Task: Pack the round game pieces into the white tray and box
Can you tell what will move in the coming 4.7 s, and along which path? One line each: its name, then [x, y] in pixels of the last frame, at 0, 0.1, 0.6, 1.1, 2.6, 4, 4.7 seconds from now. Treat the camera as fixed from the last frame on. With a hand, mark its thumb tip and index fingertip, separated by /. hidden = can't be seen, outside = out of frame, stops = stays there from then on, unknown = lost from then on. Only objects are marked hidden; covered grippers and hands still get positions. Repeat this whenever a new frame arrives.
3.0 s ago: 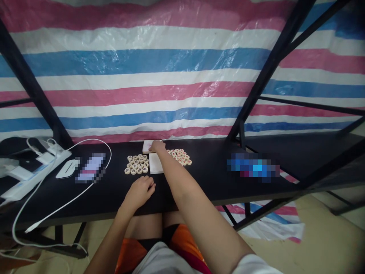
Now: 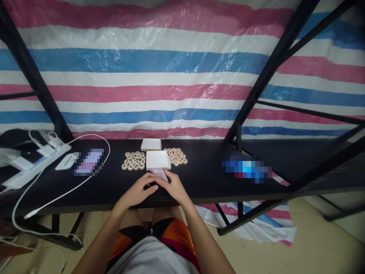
folded white sheet with red lines: [160, 174] [160, 175] [158, 177] [154, 173] [160, 161] [156, 162] [157, 162]
left hand: [157, 187]/[163, 181] [157, 187]/[163, 181] [153, 177]/[152, 183] [148, 175]/[151, 174] [153, 178]/[157, 173] [154, 181]/[157, 175] [155, 182]/[158, 175]
right hand: [156, 179]/[155, 175] [158, 177]/[156, 176] [163, 172]/[163, 177] [163, 174]/[158, 174] [166, 165]/[165, 158] [161, 169]/[160, 165] [177, 166]/[177, 166]

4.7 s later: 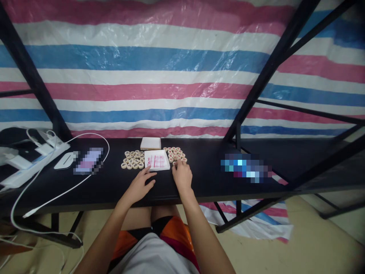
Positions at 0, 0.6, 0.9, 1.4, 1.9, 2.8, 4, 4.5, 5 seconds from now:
round wooden game piece: [175, 162] [167, 163] [166, 165] stops
round wooden game piece: hidden hidden hidden hidden [179, 161] [158, 172] [155, 172] [153, 172] [153, 174]
right hand: [176, 165]/[176, 165] [167, 165]/[165, 167] [167, 165]/[166, 166] [178, 167]/[176, 160] [177, 166]/[178, 161] [159, 177]/[156, 174] [156, 176]/[156, 174] [156, 176]/[155, 172] [155, 179]/[155, 177]

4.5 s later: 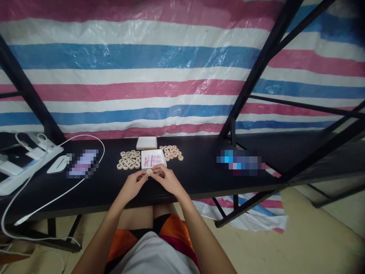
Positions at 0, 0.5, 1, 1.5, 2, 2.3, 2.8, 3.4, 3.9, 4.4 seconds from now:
round wooden game piece: [149, 172] [149, 174] [159, 166] [159, 166] [157, 165] [158, 165] hidden hidden hidden hidden
right hand: [152, 175]/[151, 171] [151, 178]/[151, 176] [160, 167]/[157, 166] [159, 167]/[157, 167] [158, 165]/[156, 165] [159, 164]/[158, 166] [154, 170]/[153, 162] [154, 171]/[151, 167] [156, 169]/[152, 166] [159, 169]/[155, 167]

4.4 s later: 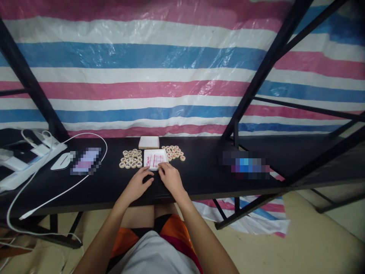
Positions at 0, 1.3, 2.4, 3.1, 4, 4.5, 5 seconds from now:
round wooden game piece: [182, 158] [182, 158] [152, 165] [152, 167] [154, 166] stops
right hand: [161, 168]/[157, 166] [158, 170]/[156, 168] [154, 166]/[153, 166] [152, 171]/[148, 168] [152, 170]/[152, 169] [177, 165]/[172, 158] [173, 165]/[170, 158]

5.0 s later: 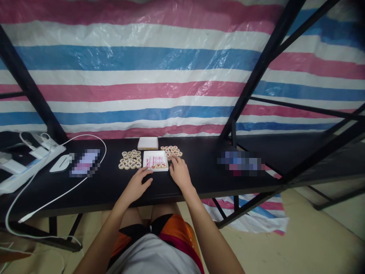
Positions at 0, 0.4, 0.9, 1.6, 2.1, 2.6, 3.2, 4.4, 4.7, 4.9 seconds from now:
round wooden game piece: hidden hidden [173, 161] [171, 161] [152, 163] [149, 168] stops
right hand: [172, 166]/[169, 159] [172, 166]/[170, 163] [173, 166]/[172, 165] [173, 163]/[171, 162] [151, 165]/[150, 165] [150, 171]/[148, 171] [151, 170]/[150, 169] [152, 174]/[154, 166] [153, 173]/[157, 167] [154, 171]/[157, 166]

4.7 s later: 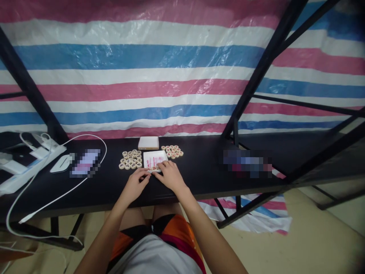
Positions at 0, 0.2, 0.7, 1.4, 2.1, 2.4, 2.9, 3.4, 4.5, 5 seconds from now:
round wooden game piece: hidden hidden [173, 157] [174, 157] [166, 160] [164, 163] [164, 164] [165, 163] hidden hidden
round wooden game piece: hidden hidden hidden hidden hidden hidden [176, 155] [176, 155] [161, 162] [160, 164]
right hand: [154, 173]/[157, 167] [154, 171]/[157, 166] [176, 166]/[172, 158] [174, 163]/[172, 157] [165, 162]/[163, 161] [165, 163]/[162, 164] [164, 164]/[163, 167] [177, 161]/[173, 154] [162, 163]/[160, 164] [159, 166]/[160, 168]

